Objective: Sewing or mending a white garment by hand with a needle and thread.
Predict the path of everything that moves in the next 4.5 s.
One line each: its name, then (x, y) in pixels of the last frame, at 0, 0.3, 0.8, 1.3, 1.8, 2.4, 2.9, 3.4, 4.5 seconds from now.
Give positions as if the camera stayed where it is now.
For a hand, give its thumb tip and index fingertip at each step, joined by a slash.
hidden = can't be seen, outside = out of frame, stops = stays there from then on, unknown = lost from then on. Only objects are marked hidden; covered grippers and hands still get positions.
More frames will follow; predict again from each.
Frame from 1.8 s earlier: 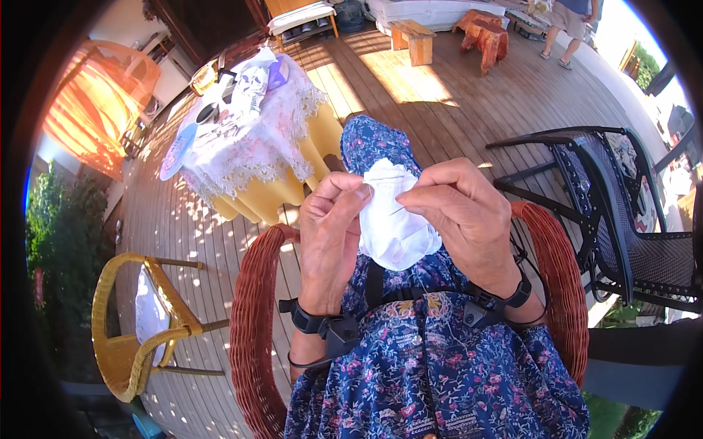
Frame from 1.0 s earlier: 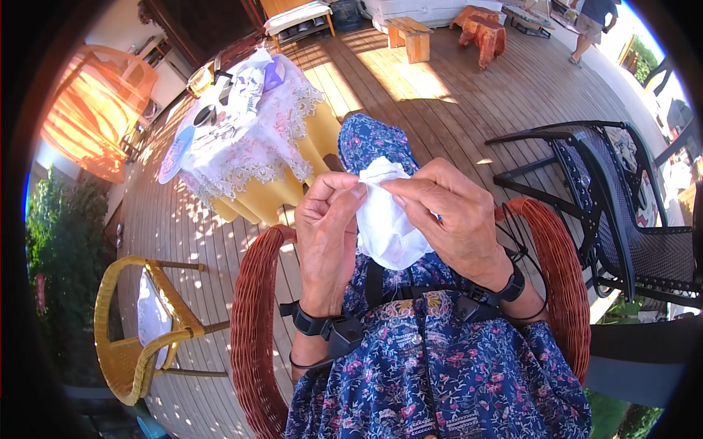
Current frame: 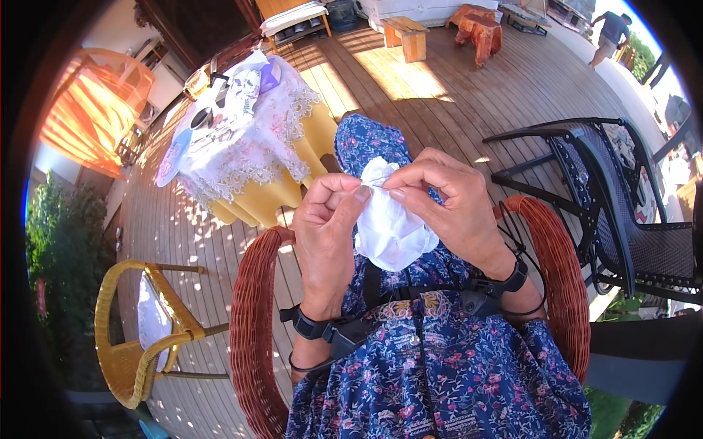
sewing needle with white thread: (380, 188) (381, 187) (382, 187) (387, 193) (393, 191) (390, 190) (386, 190) (389, 195) (377, 209)
left hand: (361, 190)/(361, 184) (361, 191)/(367, 181) (364, 190)/(373, 184) (367, 197)/(376, 191) (377, 195)/(385, 190) (372, 193)/(379, 186) (366, 191)/(375, 186) (370, 196)/(379, 190) (366, 180)/(368, 176)
right hand: (404, 192)/(397, 183) (406, 191)/(394, 183) (405, 192)/(393, 182) (403, 197)/(394, 190) (402, 195)/(402, 189) (403, 196)/(398, 187) (406, 199)/(395, 187) (405, 197)/(398, 189) (392, 225)/(387, 214)

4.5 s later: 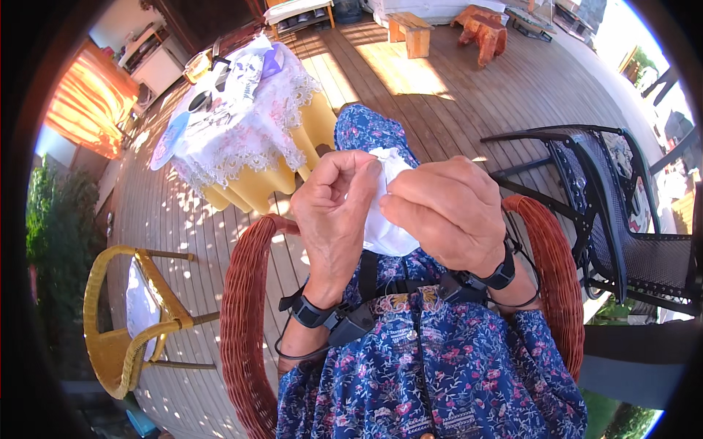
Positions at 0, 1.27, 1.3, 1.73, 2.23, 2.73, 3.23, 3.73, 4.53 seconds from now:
sewing needle with white thread: (383, 198) (375, 164) (375, 164) (374, 164) (372, 165) (374, 168) (382, 178) (378, 177) (657, 171)
left hand: (370, 168)/(372, 165) (352, 164)/(360, 162) (353, 164)/(360, 161) (354, 165)/(361, 163) (353, 166)/(360, 163) (353, 172)/(365, 160) (370, 180)/(377, 173) (371, 180)/(375, 173) (349, 167)/(353, 166)
right hand: (398, 215)/(394, 203) (407, 190)/(392, 165) (407, 189)/(393, 165) (408, 191)/(393, 166) (405, 191)/(390, 167) (400, 180)/(389, 165) (397, 180)/(397, 174) (394, 183)/(386, 166) unknown

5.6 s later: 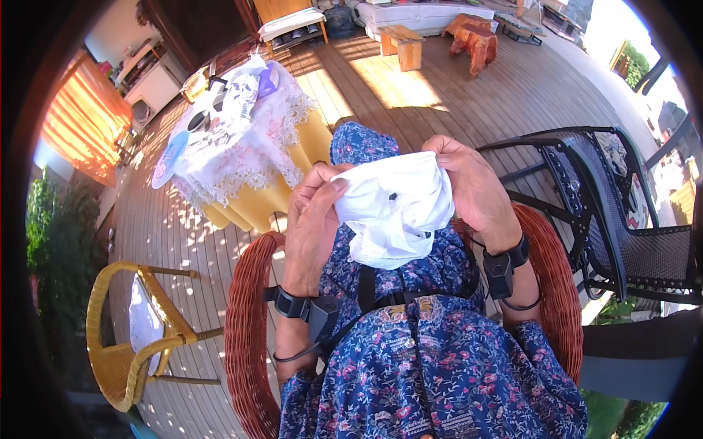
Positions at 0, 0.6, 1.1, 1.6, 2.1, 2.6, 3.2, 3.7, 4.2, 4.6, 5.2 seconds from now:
white garment: (394, 206) (392, 206) (399, 183) (402, 182) (408, 155) (418, 175) (406, 186) (385, 219) stops
sewing needle with white thread: hidden hidden (463, 115) (468, 112) hidden hidden hidden hidden hidden hidden (489, 169)
left hand: (346, 180)/(350, 184) (344, 163)/(349, 171) (343, 155)/(352, 149) (337, 162)/(344, 162) (326, 152)/(331, 153) (320, 150)/(313, 142) (362, 165)/(368, 146) (349, 215)/(346, 187) (363, 229)/(355, 193) (373, 238)/(362, 189) (352, 226)/(349, 195)
right hand: (434, 161)/(420, 163) (421, 176)/(417, 174) (451, 117)/(434, 127) (453, 115)/(437, 123) (470, 108)/(469, 108) (471, 101)/(455, 105) (450, 154)/(432, 143) (434, 221)/(412, 204) (423, 203)/(424, 213) (435, 189)/(428, 189) (480, 169)/(459, 165)

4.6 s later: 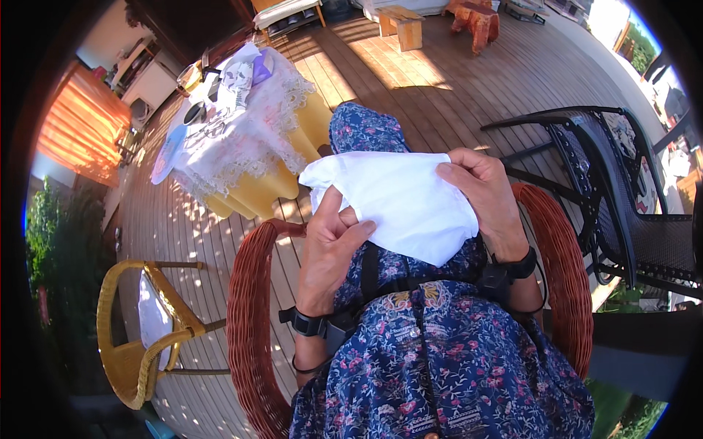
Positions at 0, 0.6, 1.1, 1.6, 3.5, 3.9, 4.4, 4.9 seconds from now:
white garment: (395, 202) (392, 203) (396, 205) (398, 206) (379, 110) (383, 108) (404, 91) (356, 152)
sewing needle with white thread: hidden (495, 147) (639, 145) hidden hidden hidden hidden hidden
left hand: (374, 224)/(361, 172) (352, 212)/(348, 179) (347, 210)/(342, 178) (386, 213)/(373, 171) (284, 46)/(285, 36) (304, 51)/(299, 35) (312, 17)/(314, 3) (320, 64)/(331, 58)
right hand: (438, 170)/(431, 170) (486, 147)/(463, 144) (660, 162)/(659, 139) (454, 183)/(439, 186) (476, 136)/(464, 142) (469, 95)/(451, 94) (470, 49)/(454, 49) (379, 219)/(375, 210)

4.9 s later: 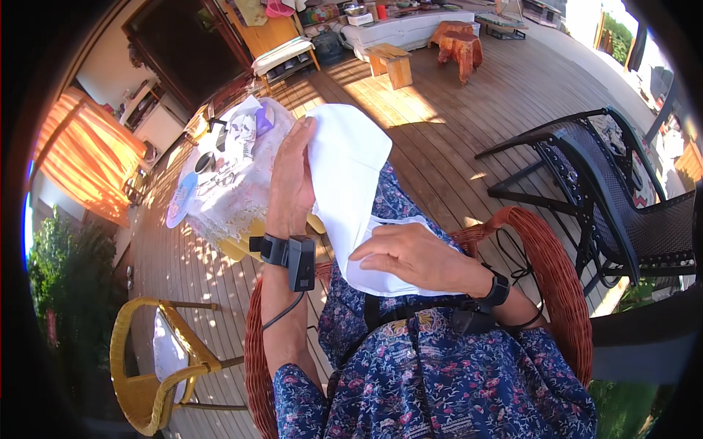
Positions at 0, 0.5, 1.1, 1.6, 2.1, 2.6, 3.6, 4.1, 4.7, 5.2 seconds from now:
white garment: (351, 198) (375, 211) (374, 219) (381, 229) (387, 248) (392, 249) (373, 235) (376, 224) (382, 228) (389, 248)
left hand: (313, 120)/(322, 113) (349, 172)/(331, 156) (299, 200)/(314, 198) (296, 213)/(317, 216) (365, 241)/(369, 232) (368, 212)/(378, 210) (331, 165)/(340, 168) (325, 153)/(331, 160) (333, 177)/(337, 179) (343, 215)/(348, 213)
right hand: (373, 254)/(370, 247) (406, 177)/(396, 161) (409, 147)/(409, 155) (409, 150)/(413, 168) (388, 175)/(394, 167) (401, 210)/(399, 213) (396, 223)/(395, 219) (412, 167)/(403, 173) (433, 164)/(426, 171) (441, 202)/(434, 211)

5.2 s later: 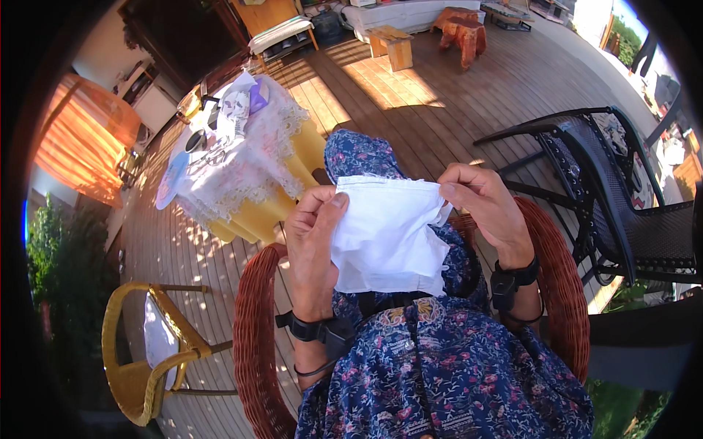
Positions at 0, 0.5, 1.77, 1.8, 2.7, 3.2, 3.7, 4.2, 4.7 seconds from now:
right hand: (444, 188)/(437, 197) (447, 198)/(444, 208) (454, 199)/(449, 210) (455, 199)/(451, 210) (456, 202)/(444, 212) (428, 214)/(424, 208) (419, 221)/(417, 217) stops

